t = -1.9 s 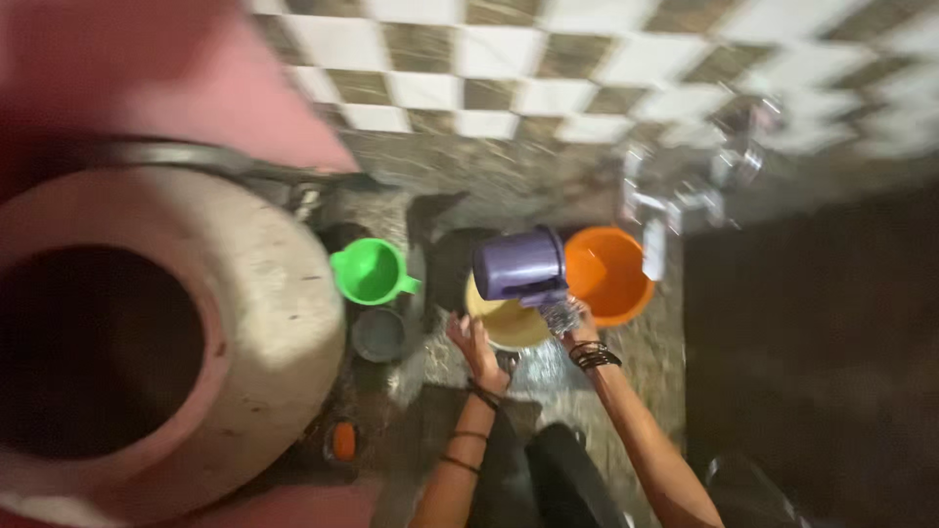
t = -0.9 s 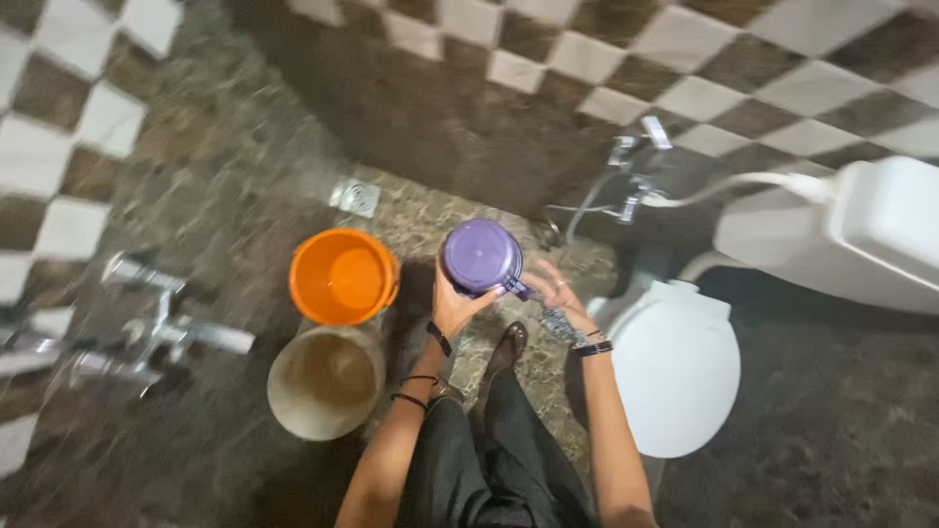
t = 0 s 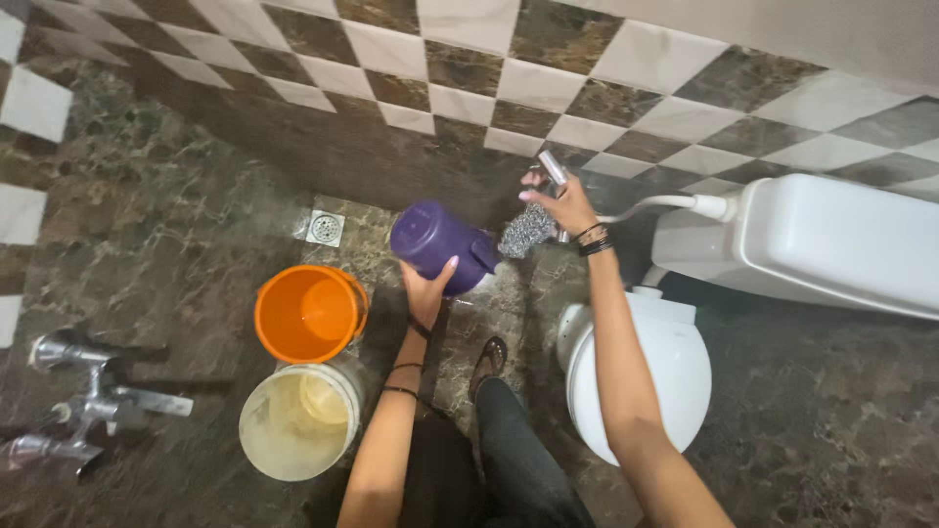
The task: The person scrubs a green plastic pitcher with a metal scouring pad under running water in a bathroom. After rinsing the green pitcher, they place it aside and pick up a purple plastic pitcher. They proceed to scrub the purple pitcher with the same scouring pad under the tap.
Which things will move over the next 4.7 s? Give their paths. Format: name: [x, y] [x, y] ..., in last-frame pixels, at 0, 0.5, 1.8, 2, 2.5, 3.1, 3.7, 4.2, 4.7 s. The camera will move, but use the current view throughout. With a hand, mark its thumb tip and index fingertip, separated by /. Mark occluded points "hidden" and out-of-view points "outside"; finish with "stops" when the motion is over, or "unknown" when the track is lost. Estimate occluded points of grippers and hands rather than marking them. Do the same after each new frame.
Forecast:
purple plastic pitcher: [442, 246] [428, 210] [408, 225] [419, 237] [425, 255] [436, 269] [435, 271] [426, 276] [423, 283]
metal scouring pad: [527, 230] [519, 205] [463, 340] [465, 326] [468, 339] [462, 343] [454, 370] [481, 365] [459, 356]
chrome hand sprayer with hose: [550, 169] [556, 161] [450, 299] [456, 282] [461, 292] [454, 292] [433, 325] [463, 316] [445, 307]
left hand: [455, 259]/[415, 235] [446, 222]/[401, 199] [442, 244]/[363, 226] [444, 262]/[379, 222] [419, 288]/[430, 248] [437, 303]/[458, 271] [447, 298]/[449, 266] [451, 307]/[395, 255] [447, 313]/[424, 281]
right hand: [524, 195]/[534, 171] [527, 158]/[545, 169] [455, 296]/[467, 293] [462, 280]/[475, 274] [473, 293]/[484, 285] [467, 289]/[478, 283] [450, 322]/[460, 314] [475, 319]/[489, 308] [458, 305]/[468, 297]

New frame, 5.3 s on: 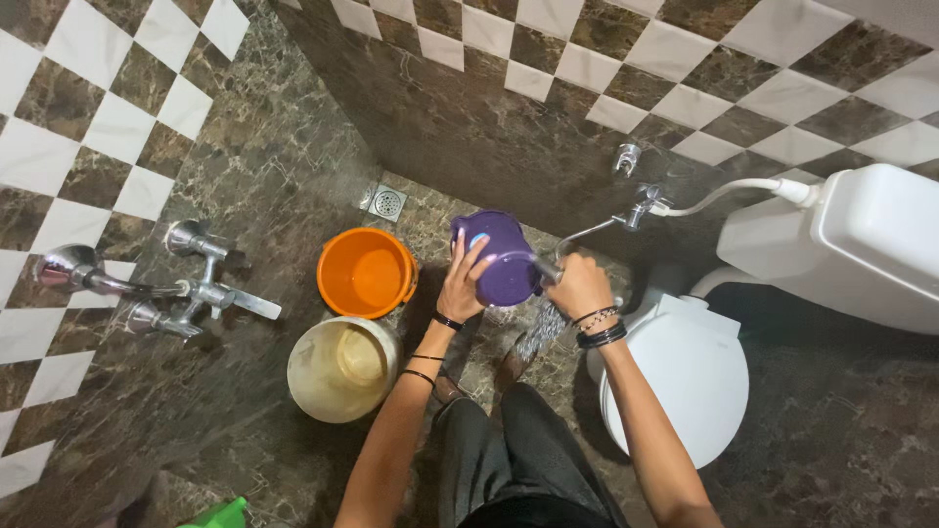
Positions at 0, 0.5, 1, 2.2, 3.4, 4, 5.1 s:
purple plastic pitcher: [496, 257] [492, 249] [466, 258] [464, 272] [275, 384] [279, 421] [366, 468]
metal scouring pad: [543, 326] [561, 323] [624, 231] [571, 222] hidden hidden [273, 506]
chrome hand sprayer with hose: [546, 270] [578, 265] [697, 177] [604, 148] stops
left hand: [505, 288]/[491, 255] [509, 273]/[444, 232] [471, 268]/[428, 260] [464, 277]/[436, 267] [261, 412]/[246, 408] [295, 439]/[328, 432] [357, 469]/[372, 466]
right hand: [550, 284]/[558, 278] [563, 279]/[575, 275] [639, 187]/[655, 204] [598, 212]/[594, 222] [319, 341]/[308, 328] [299, 390]/[292, 383] [272, 501]/[264, 519]

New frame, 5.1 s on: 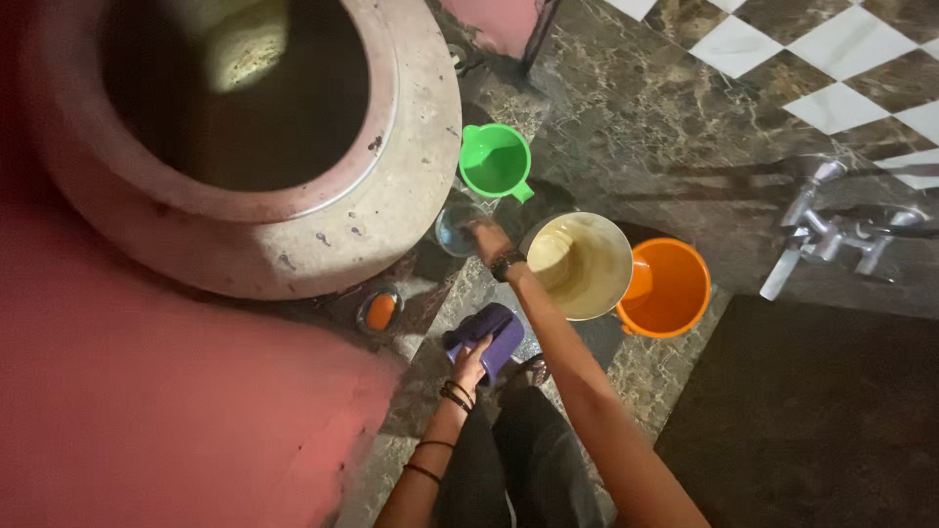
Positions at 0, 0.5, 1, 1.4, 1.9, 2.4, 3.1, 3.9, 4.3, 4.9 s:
purple plastic pitcher: [487, 340] [474, 325] [470, 327] [468, 321] [468, 310] [607, 357] outside outside outside outside
metal scouring pad: [464, 232] [457, 229] [457, 229] [461, 225] [454, 226] [701, 412] outside outside outside outside
left hand: [491, 334]/[484, 342] [482, 324]/[480, 341] [479, 327]/[470, 347] [469, 322]/[464, 339] [467, 322]/[463, 315] [571, 329]/[587, 327] [796, 525]/outside outside outside [900, 527]/outside
right hand: [469, 232]/[452, 220] [468, 242]/[450, 228] [457, 237]/[452, 240] [460, 226]/[461, 231] [449, 227]/[450, 227] [702, 409]/[707, 377] outside outside outside outside

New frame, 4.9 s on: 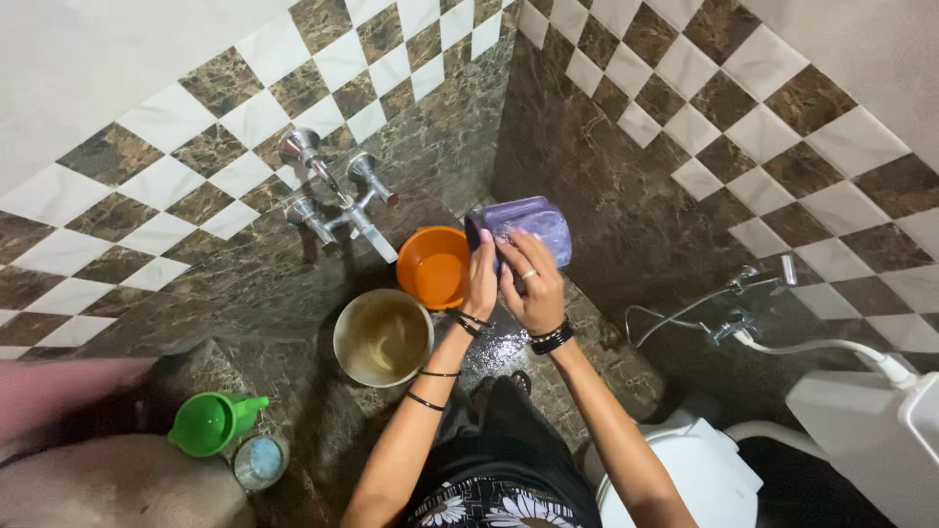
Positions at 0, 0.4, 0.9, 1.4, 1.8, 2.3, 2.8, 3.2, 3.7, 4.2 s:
purple plastic pitcher: [519, 239] [516, 252] [544, 250] [560, 242] [538, 250] [537, 239] [545, 240] [541, 251] [522, 228] [516, 243]
metal scouring pad: [509, 239] [561, 250] [533, 271] [552, 252] [591, 244] [520, 256] [525, 258] [521, 268] [502, 263] [541, 230]
left hand: [481, 241]/[508, 248] [505, 240]/[515, 264] [502, 226]/[523, 226] [529, 251]/[529, 223] [521, 251]/[525, 237] [488, 251]/[509, 251] [499, 257]/[518, 261] [492, 263]/[510, 267] [465, 239]/[487, 243] [492, 247]/[505, 240]
right hand: [507, 268]/[505, 245] [547, 245]/[550, 225] [526, 290]/[523, 270] [542, 271]/[546, 252] [588, 247]/[588, 232] [517, 277]/[515, 257] [518, 267]/[518, 251] [509, 270]/[513, 257] [498, 281]/[500, 265] [535, 229]/[535, 214]

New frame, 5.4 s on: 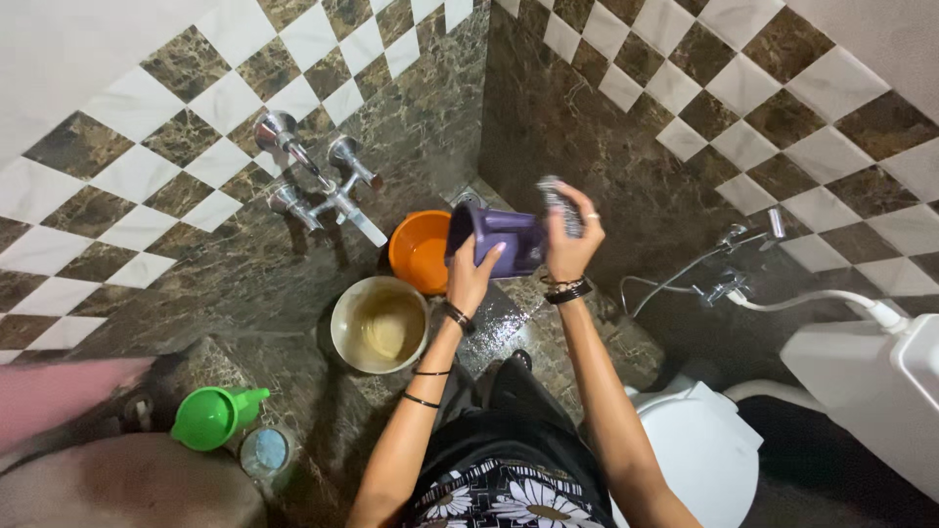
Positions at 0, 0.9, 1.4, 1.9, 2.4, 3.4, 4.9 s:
purple plastic pitcher: [496, 241] [491, 234] [513, 242] [507, 242] [504, 244] [525, 251] [528, 242]
metal scouring pad: [560, 205] [527, 235] [539, 252] [540, 225] [542, 232] [554, 232] [551, 206]
left hand: [501, 245]/[491, 232] [498, 258]/[494, 230] [488, 253]/[500, 227] [479, 236]/[502, 252] [474, 229]/[475, 255] [487, 217]/[487, 246] [508, 236]/[516, 236]
right hand: [558, 210]/[559, 190] [511, 227]/[518, 224] [523, 246]/[527, 240] [528, 219]/[530, 201] [526, 230]/[519, 210] [535, 240]/[523, 219] [529, 195]/[521, 191]

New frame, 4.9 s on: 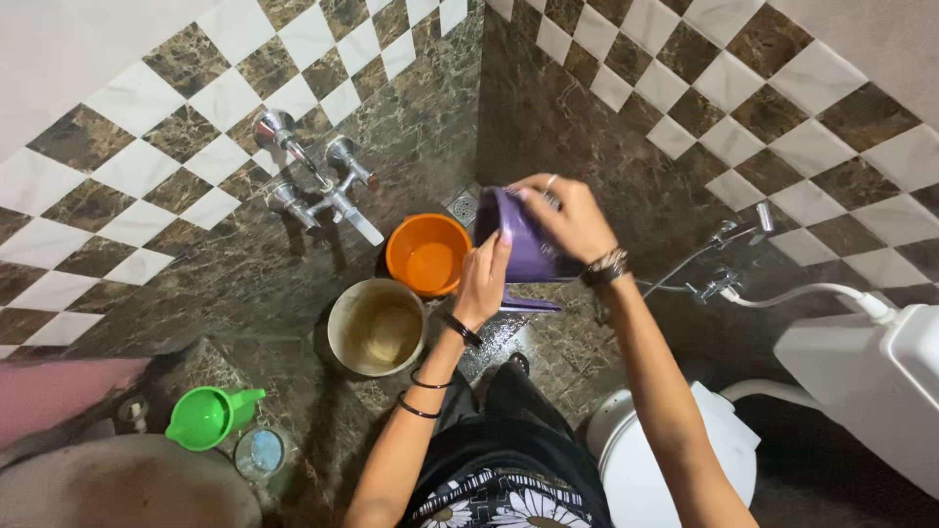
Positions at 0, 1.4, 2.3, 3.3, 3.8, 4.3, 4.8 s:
purple plastic pitcher: [524, 241] [529, 248] [515, 220] [524, 222] [516, 214] [520, 223] [544, 248]
metal scouring pad: [546, 205] [555, 203] [558, 198] [512, 190] [535, 217] [536, 234] [574, 205]
left hand: [504, 235]/[513, 236] [488, 231]/[495, 246] [484, 226]/[500, 224] [482, 227]/[499, 214] [517, 260]/[511, 238] [517, 258]/[512, 233] [519, 285]/[518, 260]
right hand: [525, 194]/[517, 190] [524, 208]/[519, 199] [540, 190]/[534, 172] [507, 216]/[503, 193] [519, 216]/[513, 198] [516, 234]/[509, 220] [551, 182]/[543, 192]

